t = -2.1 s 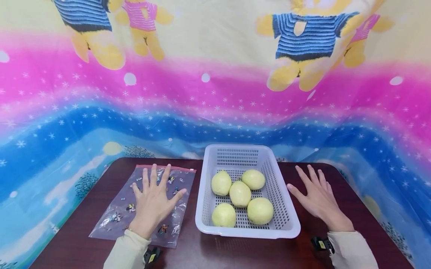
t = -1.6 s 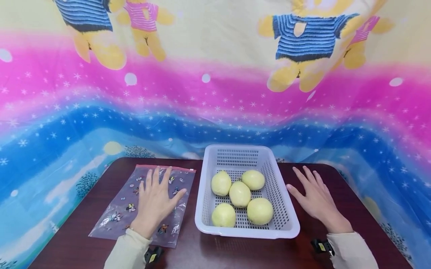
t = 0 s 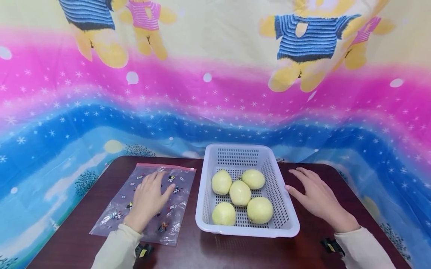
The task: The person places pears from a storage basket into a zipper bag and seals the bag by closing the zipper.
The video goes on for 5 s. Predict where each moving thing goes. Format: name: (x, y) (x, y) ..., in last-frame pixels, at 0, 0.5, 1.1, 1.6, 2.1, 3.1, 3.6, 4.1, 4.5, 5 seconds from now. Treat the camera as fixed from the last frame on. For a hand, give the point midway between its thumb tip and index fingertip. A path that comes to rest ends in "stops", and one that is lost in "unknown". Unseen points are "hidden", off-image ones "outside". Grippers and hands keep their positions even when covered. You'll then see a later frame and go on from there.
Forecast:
left hand: (171, 179) (170, 178) (170, 175) (171, 172) (172, 173) (173, 170) (175, 172) (175, 175) (175, 175) (172, 172)
right hand: (291, 180) (286, 182) (279, 183) (274, 181) (269, 184) (265, 186) (264, 188) stops

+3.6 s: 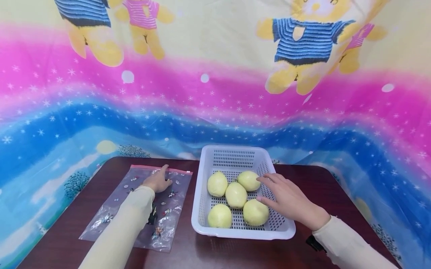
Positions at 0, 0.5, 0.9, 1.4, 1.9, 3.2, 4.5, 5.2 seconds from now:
clear zipper bag with pink seal: (138, 205) (138, 211) (138, 211) (136, 211) (136, 212) (144, 208) (150, 187) (157, 191)
left hand: (170, 174) (170, 177) (170, 177) (167, 173) (161, 171) (165, 162) (171, 164) (174, 172)
right hand: (260, 189) (260, 191) (260, 191) (259, 191) (259, 193) (257, 193) (255, 187) (242, 183)

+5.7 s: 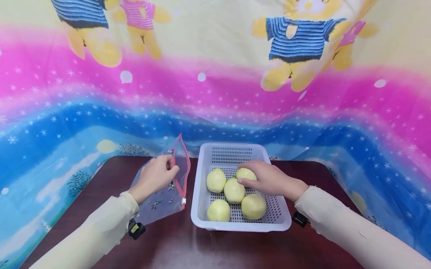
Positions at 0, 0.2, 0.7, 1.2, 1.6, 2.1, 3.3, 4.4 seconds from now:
clear zipper bag with pink seal: (159, 187) (159, 187) (162, 189) (165, 188) (168, 191) (170, 191) (172, 179) (171, 179)
left hand: (173, 171) (174, 171) (177, 171) (177, 170) (182, 174) (188, 179) (151, 167) (158, 170)
right hand: (240, 174) (237, 174) (223, 173) (210, 176) (203, 177) (204, 181) (219, 182) (214, 185)

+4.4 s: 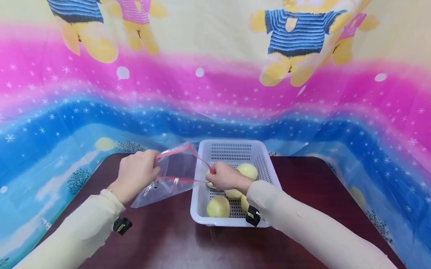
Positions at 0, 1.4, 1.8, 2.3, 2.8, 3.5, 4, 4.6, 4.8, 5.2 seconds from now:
clear zipper bag with pink seal: (170, 176) (168, 183) (166, 185) (165, 185) (165, 185) (169, 182) (168, 183) stops
left hand: (157, 167) (157, 168) (164, 170) (166, 168) (162, 170) (162, 167) (167, 166) stops
right hand: (214, 181) (212, 180) (209, 179) (208, 175) (216, 170) (230, 167) (235, 168) (241, 170) (243, 174) (243, 183)

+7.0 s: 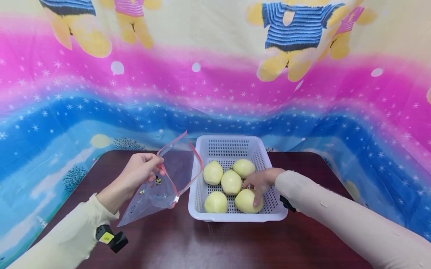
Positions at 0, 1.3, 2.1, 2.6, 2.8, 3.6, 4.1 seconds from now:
yellow pear: (249, 201) (244, 184) (242, 171) (241, 165) (240, 164) (225, 162) (215, 163)
right hand: (251, 199) (247, 182) (245, 168) (244, 160) (243, 158) (229, 157) (218, 160)

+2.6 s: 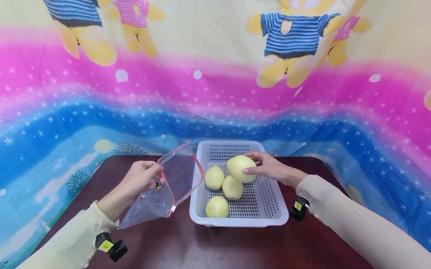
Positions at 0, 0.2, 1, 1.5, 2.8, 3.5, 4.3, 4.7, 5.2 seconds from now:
yellow pear: (241, 169) (240, 168) (226, 166) (215, 167) (192, 172) (186, 175) (184, 181) (182, 182) (180, 188)
right hand: (245, 164) (243, 162) (230, 162) (218, 164) (196, 168) (189, 172) (183, 178) (181, 182) (179, 189)

